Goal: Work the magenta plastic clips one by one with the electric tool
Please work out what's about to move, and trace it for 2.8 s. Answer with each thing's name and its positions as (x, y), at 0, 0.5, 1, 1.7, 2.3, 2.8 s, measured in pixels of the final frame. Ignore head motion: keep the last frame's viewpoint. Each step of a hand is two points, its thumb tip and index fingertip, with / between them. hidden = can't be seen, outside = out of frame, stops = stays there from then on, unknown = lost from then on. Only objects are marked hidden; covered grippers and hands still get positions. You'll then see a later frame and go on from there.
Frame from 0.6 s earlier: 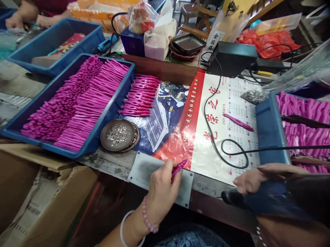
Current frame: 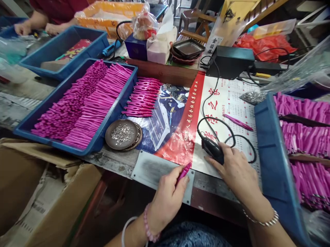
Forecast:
magenta plastic clip: (184, 172) (188, 171) (170, 160) (177, 169) (184, 166) (185, 166)
black and blue corded electric screwdriver: (223, 159) (224, 170) stops
left hand: (186, 177)/(190, 172) (189, 176)/(196, 165) (171, 163)/(177, 163) (180, 171)/(182, 169) (177, 173)/(180, 174) (177, 173)/(182, 174)
right hand: (209, 157)/(221, 145) (196, 176)/(191, 175) (190, 167)/(187, 169) (184, 163)/(181, 161) (180, 168)/(181, 163) (181, 169)/(182, 164)

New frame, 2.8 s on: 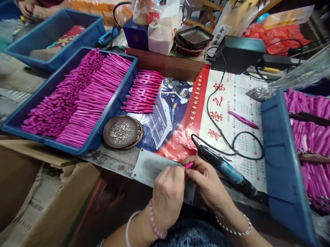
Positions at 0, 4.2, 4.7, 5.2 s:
magenta plastic clip: (188, 166) hidden (179, 169) (180, 165)
thin metal hand tool: hidden (172, 53) (186, 111) (202, 175)
right hand: (184, 169)/(185, 164) (174, 52)/(176, 53) unknown

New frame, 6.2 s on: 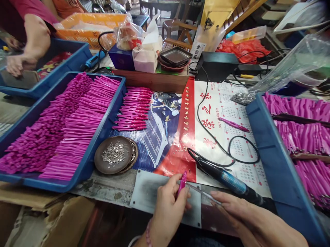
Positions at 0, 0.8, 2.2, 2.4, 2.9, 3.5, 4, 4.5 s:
magenta plastic clip: (182, 184) (182, 184) (184, 183) (182, 179) (175, 195) (177, 193) (176, 181) (175, 181)
thin metal hand tool: (205, 195) (207, 195) (195, 187) (197, 178) (195, 182) (196, 183) (191, 175) (186, 182)
left hand: (186, 187)/(184, 176) (186, 187)/(187, 178) (185, 185)/(184, 171) (188, 179)/(185, 172) (179, 178)/(185, 168) (180, 180)/(186, 172) (181, 179)/(185, 178) (179, 183)/(183, 182)
right hand: (222, 213)/(210, 203) (223, 209)/(212, 199) (206, 195)/(196, 187) (208, 187)/(198, 180) (184, 182)/(183, 186) (185, 184)/(189, 192) (187, 179)/(187, 168) (196, 189)/(187, 181)

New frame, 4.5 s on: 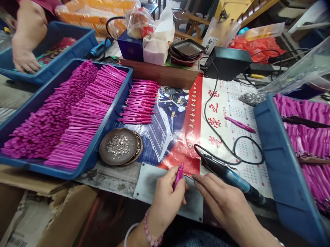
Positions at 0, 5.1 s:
magenta plastic clip: (179, 176) (219, 245)
left hand: (183, 178)/(187, 177) (222, 229)/(225, 237)

